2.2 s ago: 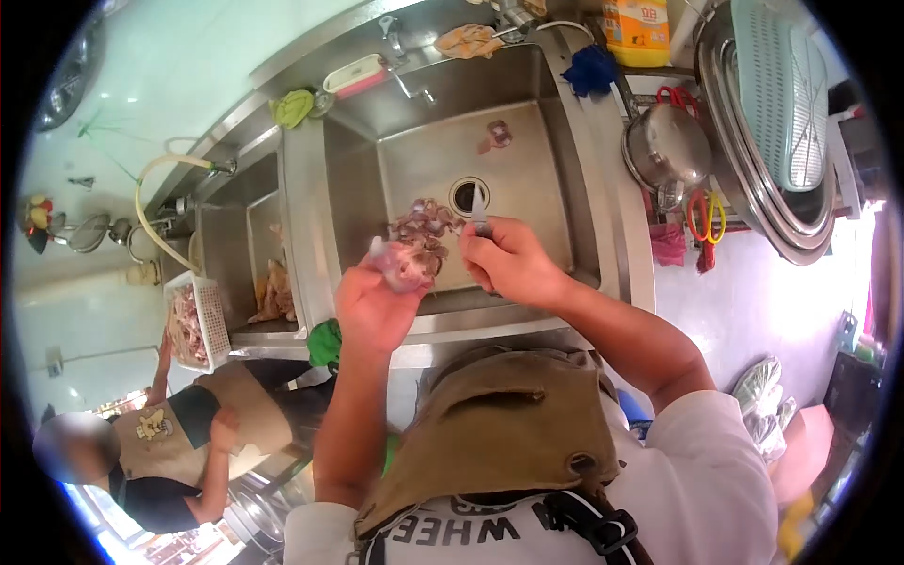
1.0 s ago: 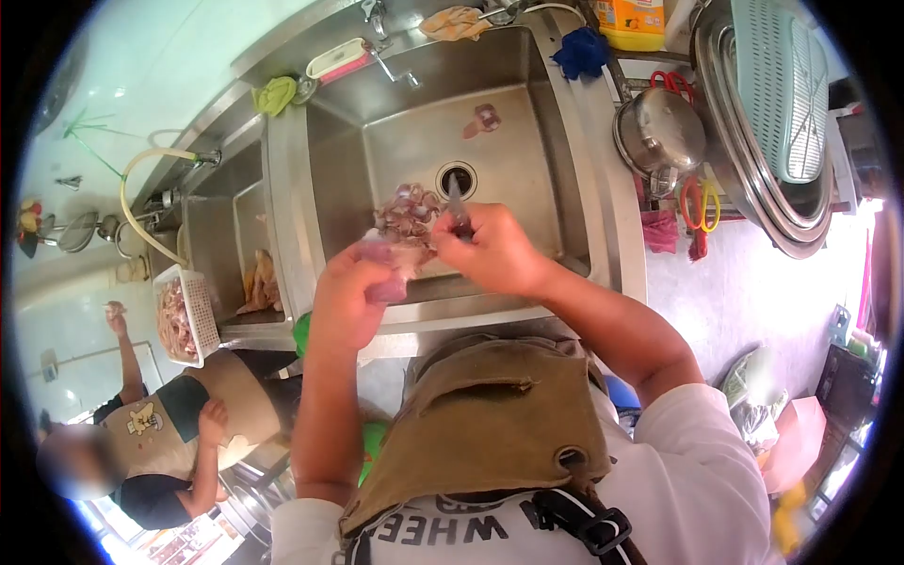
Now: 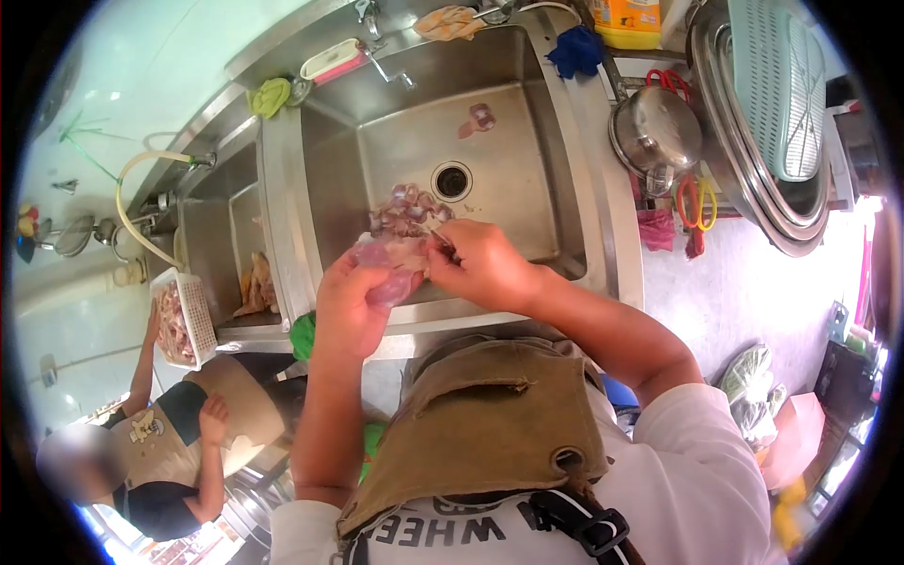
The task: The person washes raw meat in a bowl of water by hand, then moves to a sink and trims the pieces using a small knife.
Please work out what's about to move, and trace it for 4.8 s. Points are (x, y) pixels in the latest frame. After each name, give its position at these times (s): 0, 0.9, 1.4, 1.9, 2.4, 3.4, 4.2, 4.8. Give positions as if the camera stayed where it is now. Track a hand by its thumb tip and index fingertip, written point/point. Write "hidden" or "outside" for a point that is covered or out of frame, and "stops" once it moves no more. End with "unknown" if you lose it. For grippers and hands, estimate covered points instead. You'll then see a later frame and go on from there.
small knife: (444, 246) (521, 233) (481, 221) (411, 199) (442, 210) (441, 227) (445, 208) (447, 219)
split-open raw gizzard: (393, 264) (484, 116) stops
round raw gizzard: hidden hidden (428, 205) (397, 241) (407, 248) (389, 257) (411, 251) (387, 241)
left hand: (379, 270)/(392, 242) (455, 187)/(452, 184) (433, 211)/(432, 209) (383, 242)/(403, 225) (385, 245)/(399, 223) (399, 249)/(391, 237) (424, 269)/(410, 215) (401, 267)/(398, 218)
right hand: (433, 254)/(439, 246) (509, 241)/(515, 246) (473, 233)/(477, 225) (396, 228)/(400, 220) (420, 224)/(422, 231) (425, 245)/(431, 249) (427, 249)/(431, 251) (423, 241)/(434, 257)

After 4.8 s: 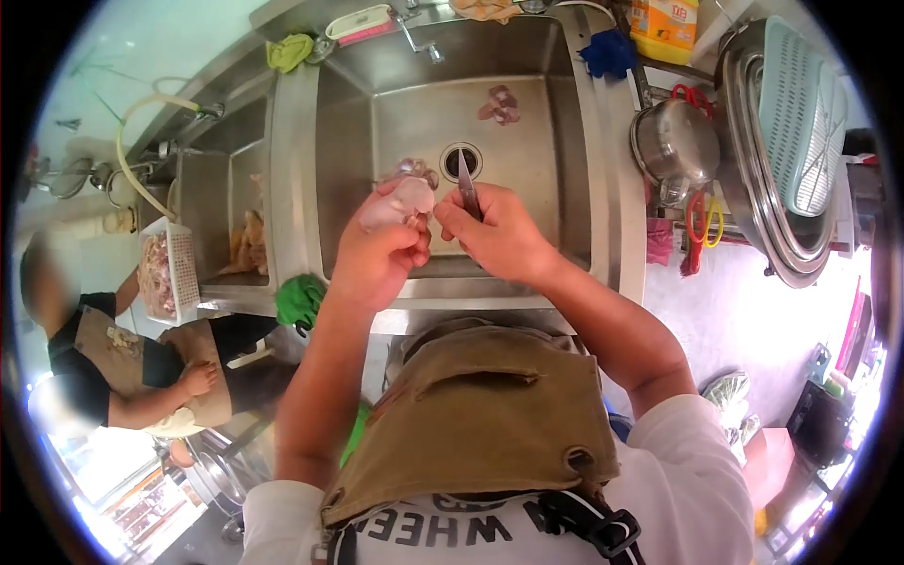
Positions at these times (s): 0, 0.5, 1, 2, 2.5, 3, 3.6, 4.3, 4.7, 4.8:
small knife: (468, 189) (437, 238) (445, 229) (444, 238) (454, 215) hidden hidden (427, 227) (432, 223) (435, 218)
round raw gizzard: (400, 205) (412, 208) (417, 209) (422, 214) (412, 206) (404, 233) (395, 234) (408, 218) stops
left hand: (411, 233)/(414, 183) (422, 235)/(429, 189) (425, 237)/(430, 191) (426, 245)/(426, 182) (417, 235)/(428, 185) (390, 209)/(402, 219) (384, 229)/(393, 201) (408, 236)/(412, 203) stops
right hand: (439, 208)/(448, 228) (443, 260)/(462, 260) (451, 254)/(466, 253) (451, 257)/(462, 266) (452, 236)/(465, 243) (436, 219)/(431, 207) (413, 231)/(410, 230) (456, 241)/(459, 234) (467, 241)/(465, 233) (469, 241)/(466, 234)

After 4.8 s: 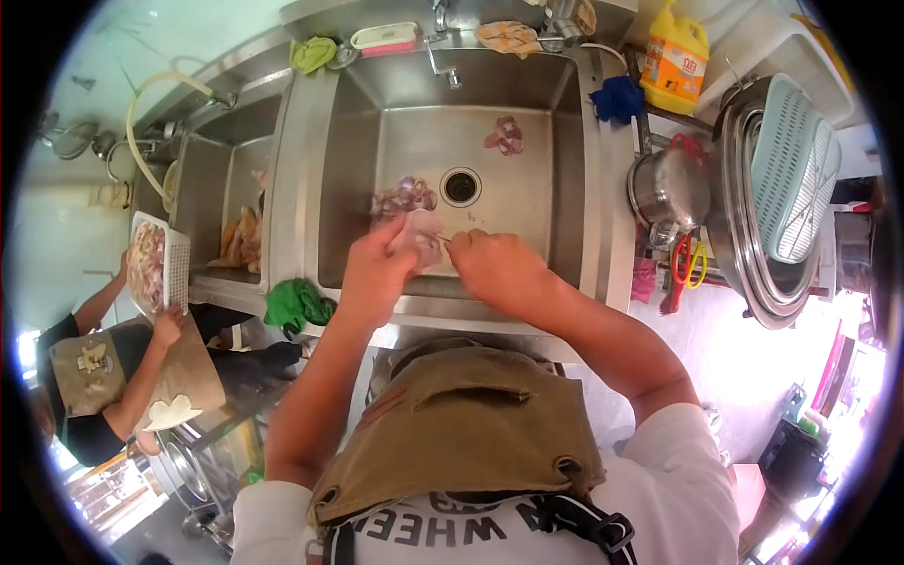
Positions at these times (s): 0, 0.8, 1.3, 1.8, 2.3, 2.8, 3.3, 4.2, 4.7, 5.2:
small knife: (444, 240) (438, 240) (463, 215) (469, 206) (471, 219) (481, 207) (484, 205) (441, 235) (434, 233) (431, 233)
round raw gizzard: (421, 234) (423, 241) (426, 245) (441, 247) (437, 246) (446, 239) (448, 251) (439, 240) (434, 232) (425, 224)
left hand: (420, 251)/(425, 218) (424, 254)/(428, 222) (422, 251)/(425, 221) (434, 242)/(432, 239) (420, 230)/(425, 222) (433, 243)/(433, 233) (436, 249)/(440, 242) (428, 233)/(436, 234) (422, 230)/(430, 232) (417, 229)/(422, 229)
right hand: (473, 266)/(472, 259) (468, 259)/(468, 252) (454, 231)/(464, 233) (447, 229)/(453, 229) (453, 219)/(447, 234) (453, 225)/(454, 225) (456, 230)/(461, 227) (457, 254)/(468, 258) (450, 253)/(463, 255) (446, 251)/(449, 249)

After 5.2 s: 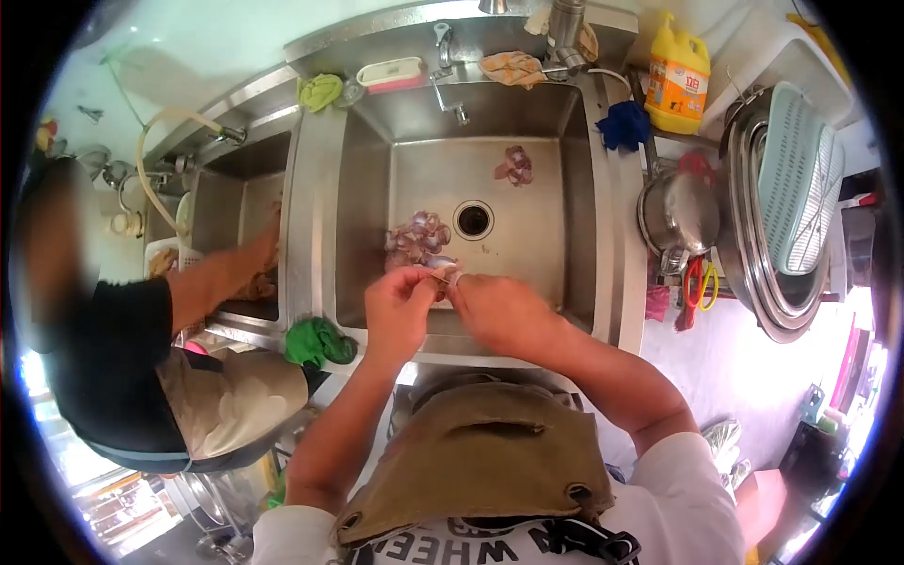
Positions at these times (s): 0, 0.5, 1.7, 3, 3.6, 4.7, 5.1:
small knife: (446, 281) (436, 282) hidden (495, 260) (507, 249) (463, 283) (460, 285)
round raw gizzard: (441, 273) (432, 276) (441, 275) (464, 288) (466, 291) (443, 301) (439, 292)
left hand: (433, 278)/(438, 278) (422, 282)/(429, 277) (424, 285)/(430, 280) (439, 293)/(446, 289) (459, 290)/(459, 275) (439, 293)/(440, 264) (435, 284)/(439, 259)
right hand: (462, 299)/(465, 296) (445, 299)/(458, 301) (459, 289)/(467, 287) (465, 291)/(456, 275) (476, 267)/(467, 270) (482, 313)/(487, 302) (478, 310)/(481, 300)

